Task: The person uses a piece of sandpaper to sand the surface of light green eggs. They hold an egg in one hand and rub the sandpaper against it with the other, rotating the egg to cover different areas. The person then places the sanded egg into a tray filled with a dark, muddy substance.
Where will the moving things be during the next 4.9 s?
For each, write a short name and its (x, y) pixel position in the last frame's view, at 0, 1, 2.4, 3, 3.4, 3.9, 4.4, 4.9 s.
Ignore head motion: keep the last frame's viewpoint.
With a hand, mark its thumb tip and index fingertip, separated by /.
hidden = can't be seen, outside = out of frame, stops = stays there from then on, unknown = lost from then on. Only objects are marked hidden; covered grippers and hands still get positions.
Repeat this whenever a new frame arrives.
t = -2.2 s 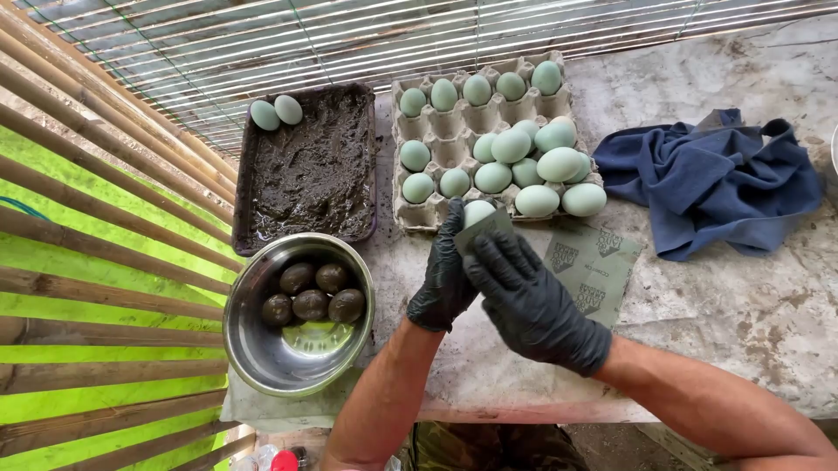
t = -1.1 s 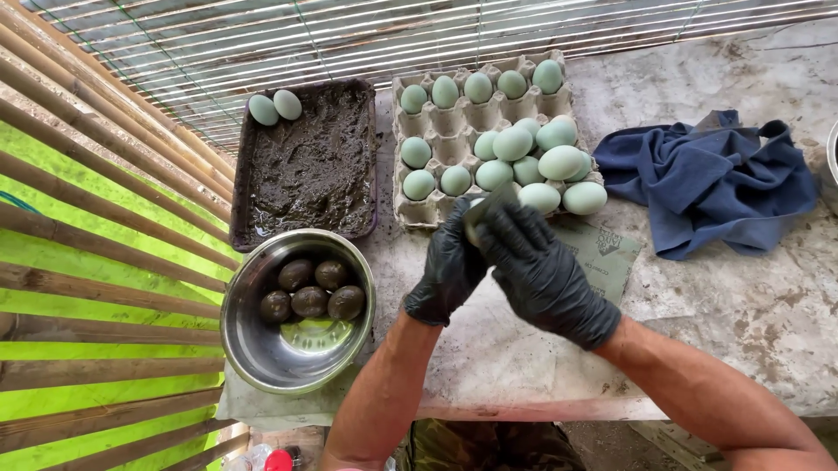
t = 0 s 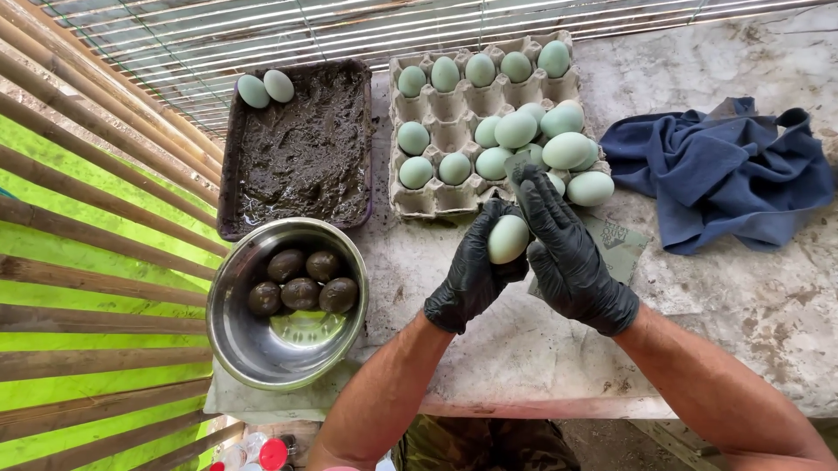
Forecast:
light green egg: (508, 239) (504, 254) (520, 255) (488, 237) (500, 242) (517, 250) (492, 225) (509, 246)
small piece of sandpaper: (525, 173) (513, 195) (518, 195) (499, 219) (509, 215) (523, 207) (488, 237) (516, 191)
left hand: (496, 199)/(515, 223) (523, 233)/(527, 229) (503, 224)/(519, 237) (494, 214)/(508, 219) (494, 222)/(512, 226) (501, 215)/(523, 229) (490, 207)/(510, 217) (512, 219)/(520, 217)
right hand: (525, 246)/(515, 182) (514, 283)/(501, 218) (522, 275)/(516, 212) (494, 301)/(484, 240) (505, 293)/(504, 228) (520, 282)/(520, 216) (488, 325)/(468, 266) (520, 262)/(510, 201)

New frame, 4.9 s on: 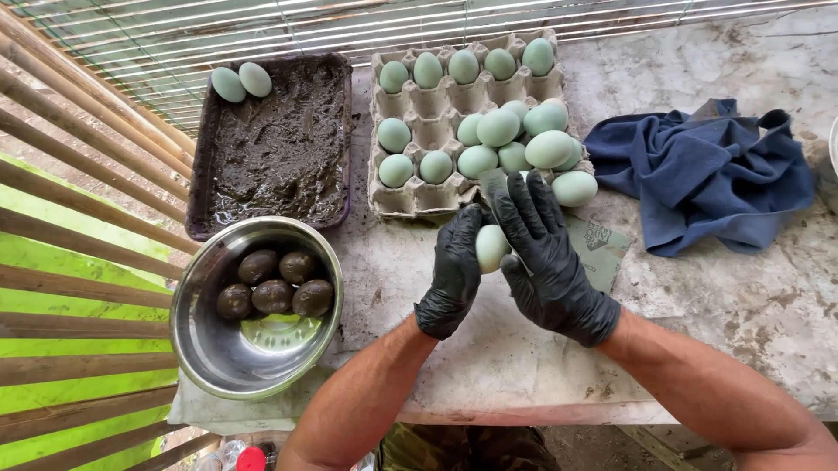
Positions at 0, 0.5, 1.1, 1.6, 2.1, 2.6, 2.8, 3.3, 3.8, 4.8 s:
light green egg: (491, 247) (479, 236) (465, 223) (460, 212) (478, 232) (451, 215) (465, 228) (465, 203) (458, 215) hidden
small piece of sandpaper: (496, 190) (478, 211) (486, 178) (474, 209) (492, 180) (461, 217) (481, 183) (466, 212) (478, 200) (457, 212)
left hand: (494, 219)/(502, 217) (489, 217)/(489, 204) (438, 186)/(466, 194) (466, 186)/(488, 199) (461, 187)/(487, 208) (440, 186)/(465, 197) (445, 188)/(471, 203) (456, 194)/(474, 198) (459, 198)/(467, 191) (448, 182)/(473, 192)
right hand: (500, 263)/(491, 199) (476, 301)/(455, 245) (474, 256)/(469, 201) (477, 289)/(457, 244) (492, 258)/(482, 201) (470, 300)/(443, 254) (480, 267)/(467, 212) (465, 296)/(447, 244) (465, 282)/(457, 223) (458, 291)/(440, 247)

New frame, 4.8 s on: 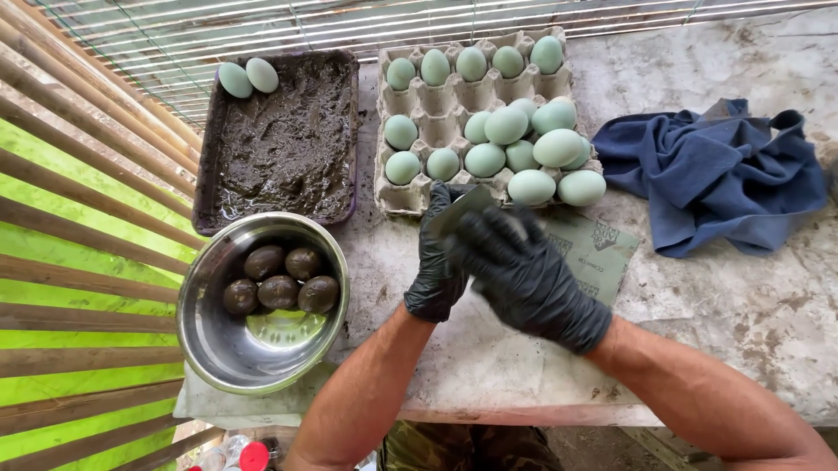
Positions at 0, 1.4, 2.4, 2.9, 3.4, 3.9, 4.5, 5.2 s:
light green egg: hidden (491, 222) (475, 222) (480, 216) (462, 199) (486, 221) (465, 208) (459, 222)
small piece of sandpaper: (463, 212) (501, 174) (505, 193) (499, 197) (480, 207) (513, 180) (489, 206) (482, 190)
left hand: (454, 182)/(479, 191) (466, 185)/(489, 185) (455, 187)/(486, 208) (470, 192)/(488, 197) (456, 196)/(470, 190) (474, 203)/(477, 194) (458, 201)/(475, 194) (432, 199)/(468, 194)
right hand: (464, 291)/(446, 246) (504, 258)/(497, 191) (492, 271)/(488, 215) (483, 283)/(483, 219) (466, 282)/(467, 229) (494, 250)/(503, 191) (478, 281)/(476, 229) (476, 273)/(469, 218)

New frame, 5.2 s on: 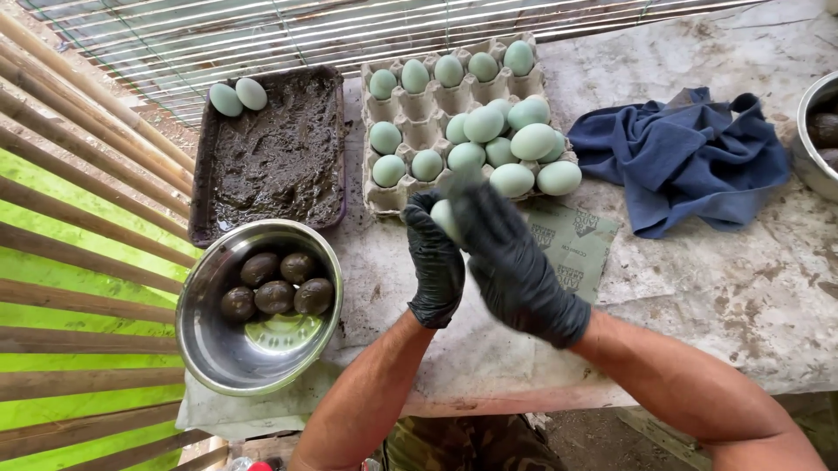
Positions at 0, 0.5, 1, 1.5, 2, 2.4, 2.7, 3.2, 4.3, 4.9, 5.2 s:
light green egg: (445, 218) (453, 221) (460, 224) (475, 215) (461, 224) (473, 226) (470, 226) hidden hidden (471, 220) (470, 218)
small piece of sandpaper: (462, 183) (442, 209) (469, 175) (437, 218) (476, 171) (477, 171) (482, 161) (473, 175) (455, 189) (475, 166) (476, 161)
left hand: (417, 199)/(451, 192) (419, 196)/(457, 196) (425, 197)/(458, 194) (430, 195)/(463, 197) (431, 196)/(463, 196) (438, 194)/(468, 195) (442, 195)/(468, 199) (429, 195)/(450, 187) (440, 181)/(464, 182) stops
right hand: (462, 263)/(452, 211) (453, 292)/(429, 251) (480, 243)/(467, 196) (445, 299)/(420, 261) (474, 246)/(465, 198) (482, 231)/(470, 180) (483, 237)/(470, 185) (468, 255)/(449, 217) (461, 278)/(436, 236) (483, 235)/(475, 185) (481, 232)/(471, 183)

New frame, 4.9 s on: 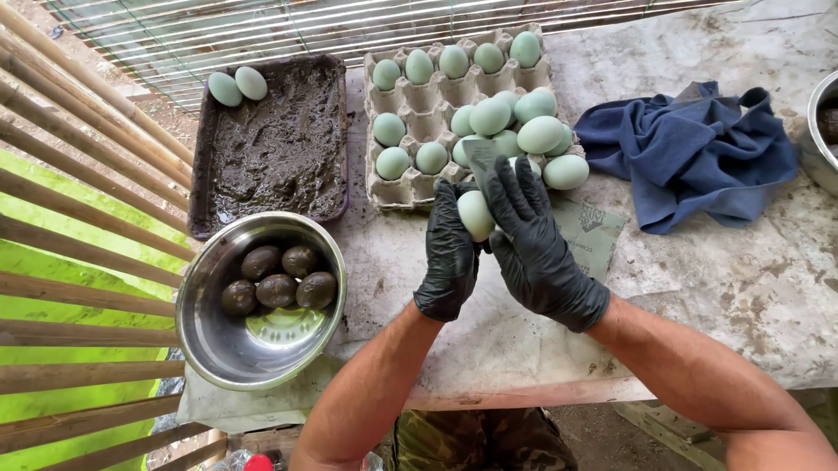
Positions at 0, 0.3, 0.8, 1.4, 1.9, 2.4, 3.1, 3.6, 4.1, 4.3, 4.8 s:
light green egg: (475, 215) (474, 213) (456, 212) (469, 218) (474, 204) (470, 215) (477, 211) (484, 207) (460, 191) (491, 211) (464, 190)
small piece of sandpaper: (482, 160) (482, 154) (469, 167) (478, 156) (433, 207) (477, 157) (472, 179) (501, 156) (487, 186) (517, 155) (485, 179)
left hand: (451, 175)/(468, 178) (449, 177)/(466, 181) (451, 175)/(469, 182) (456, 180)/(474, 189) (450, 179)/(470, 190) (448, 183)/(470, 194) (461, 170)/(493, 174) (472, 171)/(490, 168) (469, 181)/(471, 172) (476, 193)/(473, 180) (468, 177)/(466, 164)
right hand: (489, 230)/(481, 179) (487, 227)/(478, 177) (466, 256)/(451, 201) (483, 229)/(468, 180) (450, 273)/(424, 235) (481, 221)/(475, 176) (462, 241)/(458, 198) (485, 226)/(490, 160) (466, 270)/(464, 205) (494, 230)/(503, 167) (466, 264)/(465, 204)

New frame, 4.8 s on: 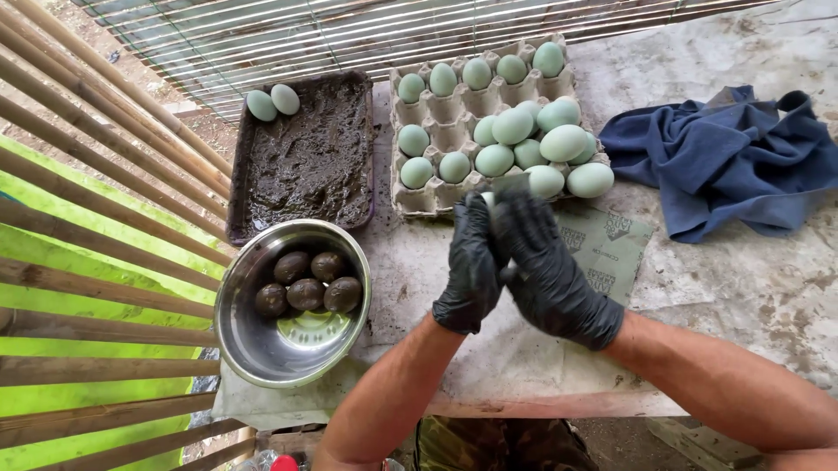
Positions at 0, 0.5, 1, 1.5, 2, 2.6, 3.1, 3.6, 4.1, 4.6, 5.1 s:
light green egg: (488, 201) (489, 211) (506, 215) (506, 217) (506, 218) (509, 226) (511, 232) (496, 229) (491, 231) (508, 222) (484, 204)
small piece of sandpaper: (509, 191) (507, 182) (528, 166) (489, 204) (527, 159) (500, 196) (497, 176) (508, 174) (490, 200) (516, 163) (498, 207)
left hand: (492, 189)/(491, 176) (488, 180)/(496, 175) (490, 179)/(506, 181) (487, 167)/(511, 175) (484, 164)/(519, 178) (467, 177)/(515, 181) (487, 190)/(514, 206) (450, 188)/(504, 204) (439, 198)/(493, 214) (449, 201)/(502, 209) (449, 194)/(498, 202)
right hand: (489, 274)/(490, 215) (492, 259)/(491, 203) (506, 249)/(514, 180) (476, 288)/(469, 235) (514, 232)/(514, 170) (492, 289)/(476, 231) (516, 241)/(496, 176) (529, 241)/(509, 181) (511, 244)/(498, 205) (508, 240)/(508, 175) (485, 294)/(473, 240)

